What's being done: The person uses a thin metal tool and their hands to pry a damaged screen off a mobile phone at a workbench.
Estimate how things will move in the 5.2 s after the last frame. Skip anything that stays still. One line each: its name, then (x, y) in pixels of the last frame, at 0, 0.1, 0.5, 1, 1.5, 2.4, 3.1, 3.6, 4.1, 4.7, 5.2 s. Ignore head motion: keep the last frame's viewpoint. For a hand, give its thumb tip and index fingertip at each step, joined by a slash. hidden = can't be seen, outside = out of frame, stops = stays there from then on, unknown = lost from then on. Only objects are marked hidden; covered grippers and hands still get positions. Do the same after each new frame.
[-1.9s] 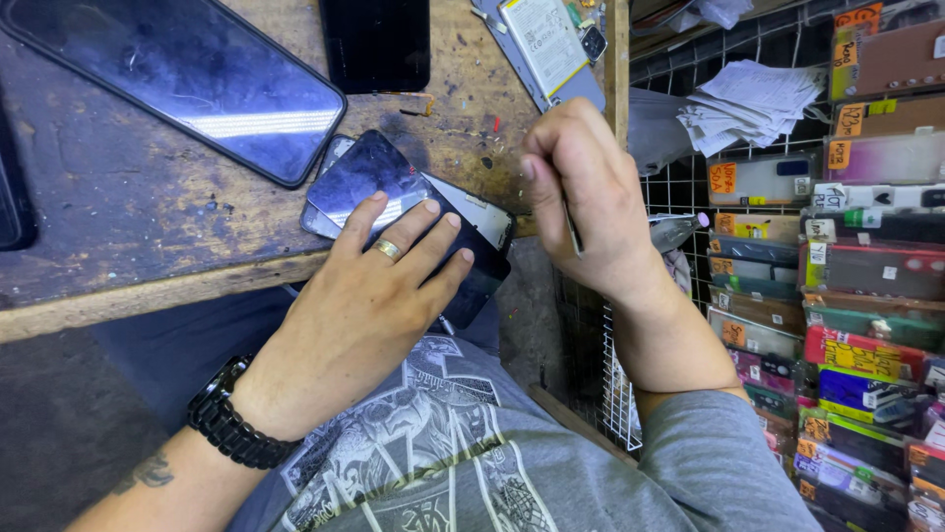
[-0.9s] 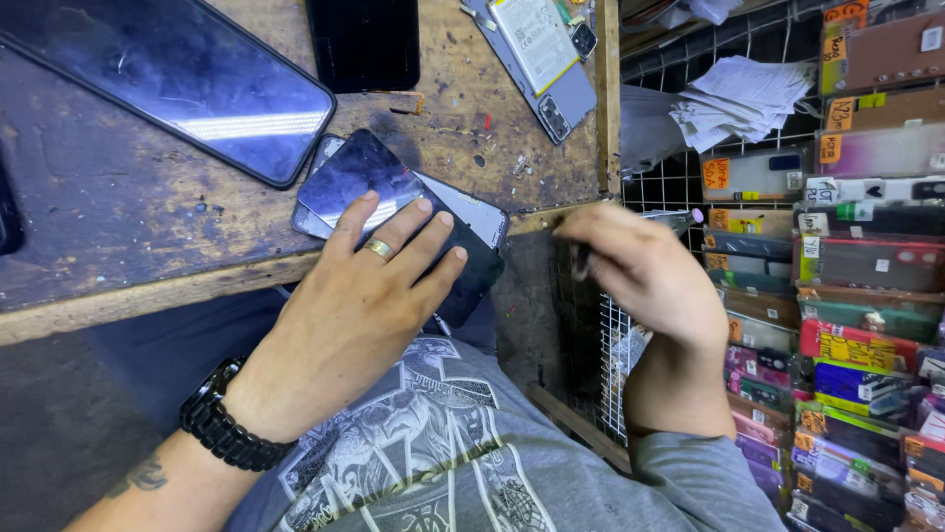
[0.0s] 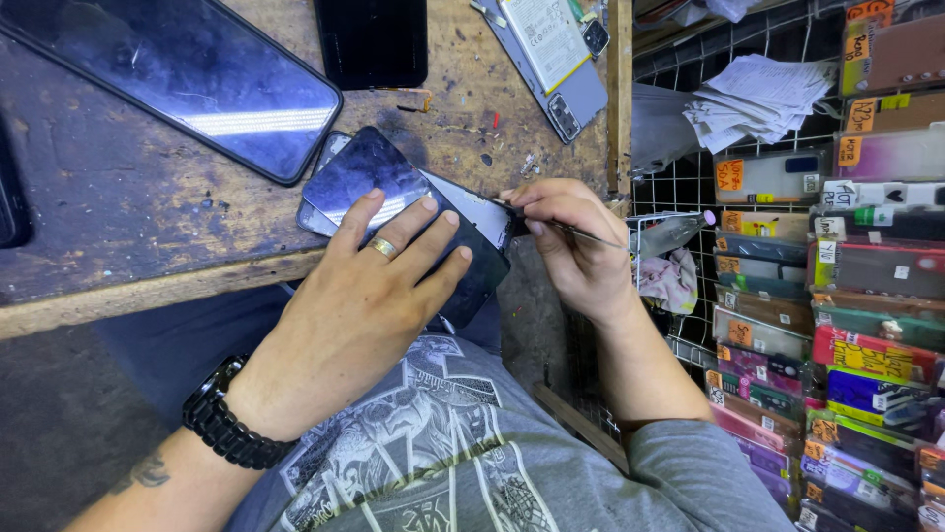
thin metal tweezers: (563, 226) (558, 228) (548, 232) (532, 237) (541, 235) (536, 231) (537, 229) (542, 232) (540, 231) (537, 233) (540, 226)
right hand: (525, 218)/(525, 210) (521, 217)/(524, 207) (514, 221)/(517, 213) (500, 221)/(502, 213) (510, 221)/(516, 214) (504, 219)/(509, 209) (506, 218)/(513, 208) stops

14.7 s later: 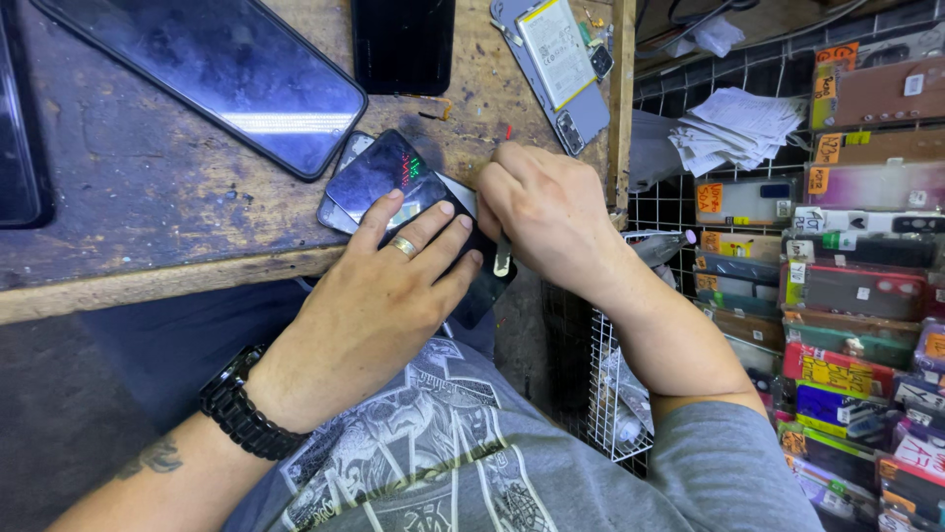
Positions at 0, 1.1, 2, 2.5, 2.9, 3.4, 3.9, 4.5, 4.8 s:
thin metal tweezers: (503, 248) (613, 262) (628, 268) (620, 270) (631, 217) (549, 202) (543, 209) (532, 203) (519, 201)
right hand: (484, 210)/(500, 202) (596, 277)/(602, 267) (606, 276)/(612, 269) (594, 280)/(590, 267) (607, 221)/(595, 199) (523, 208)/(520, 189) (516, 210)/(525, 194) (501, 201)/(504, 189) (490, 196)/(495, 186)

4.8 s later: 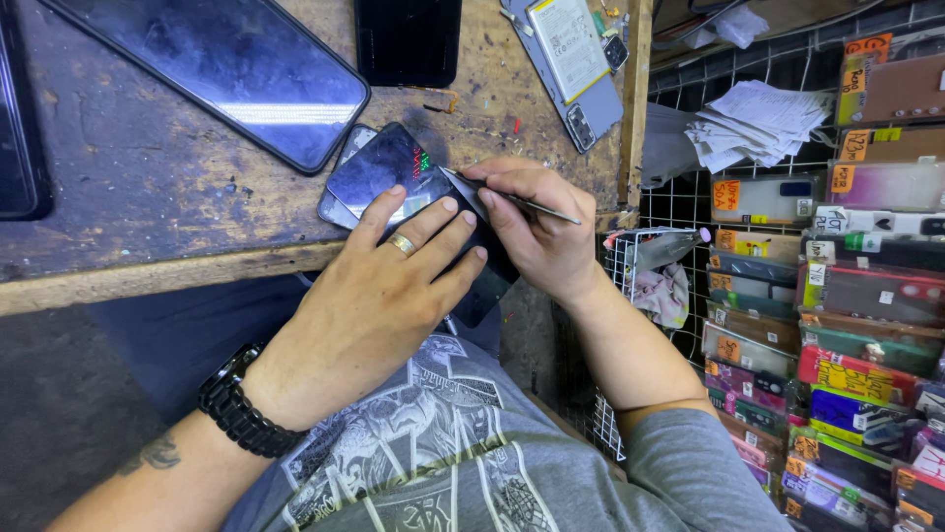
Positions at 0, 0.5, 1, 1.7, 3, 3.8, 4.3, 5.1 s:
thin metal tweezers: (517, 199) (532, 193) (532, 218) (524, 253) (529, 244) (516, 228) (562, 192) (527, 212)
left hand: (435, 296)/(473, 251) (446, 307)/(476, 253) (449, 299)/(481, 241) (451, 297)/(473, 244) (455, 299)/(473, 252) stops
right hand: (488, 193)/(492, 184) (501, 192)/(507, 178) (499, 211)/(508, 201) (499, 232)/(489, 209) (487, 224)/(486, 207) (487, 217)/(483, 202) (525, 181)/(529, 171) (492, 187)/(501, 181)

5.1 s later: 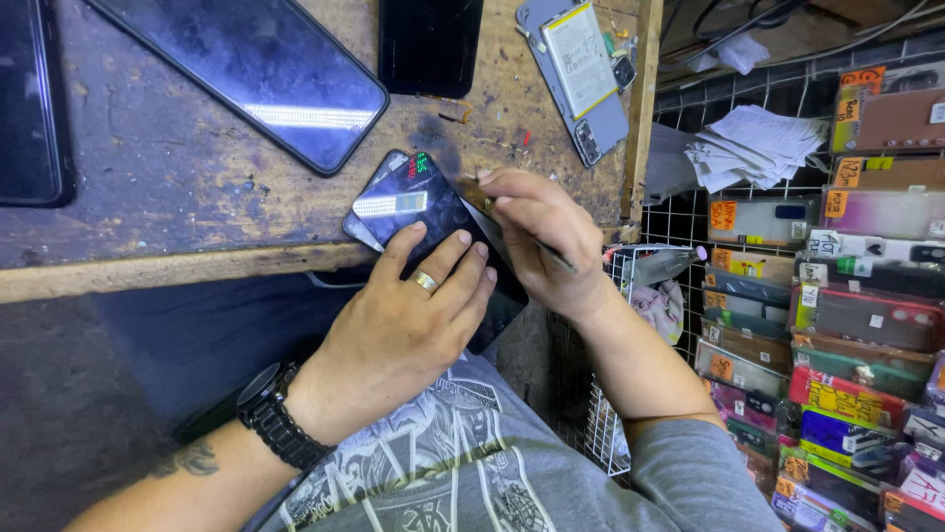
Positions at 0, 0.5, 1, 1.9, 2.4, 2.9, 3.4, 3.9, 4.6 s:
thin metal tweezers: (532, 236) (560, 252) (550, 253) (550, 245) (541, 238) (555, 248) (559, 248) (561, 247) (544, 235)
right hand: (498, 210)/(508, 206) (537, 250)/(543, 243) (516, 239)/(525, 232) (518, 238)/(529, 232) (504, 230)/(514, 220) (524, 242)/(533, 235) (530, 243)/(537, 234) (530, 238)/(538, 228) (512, 230)/(520, 221)

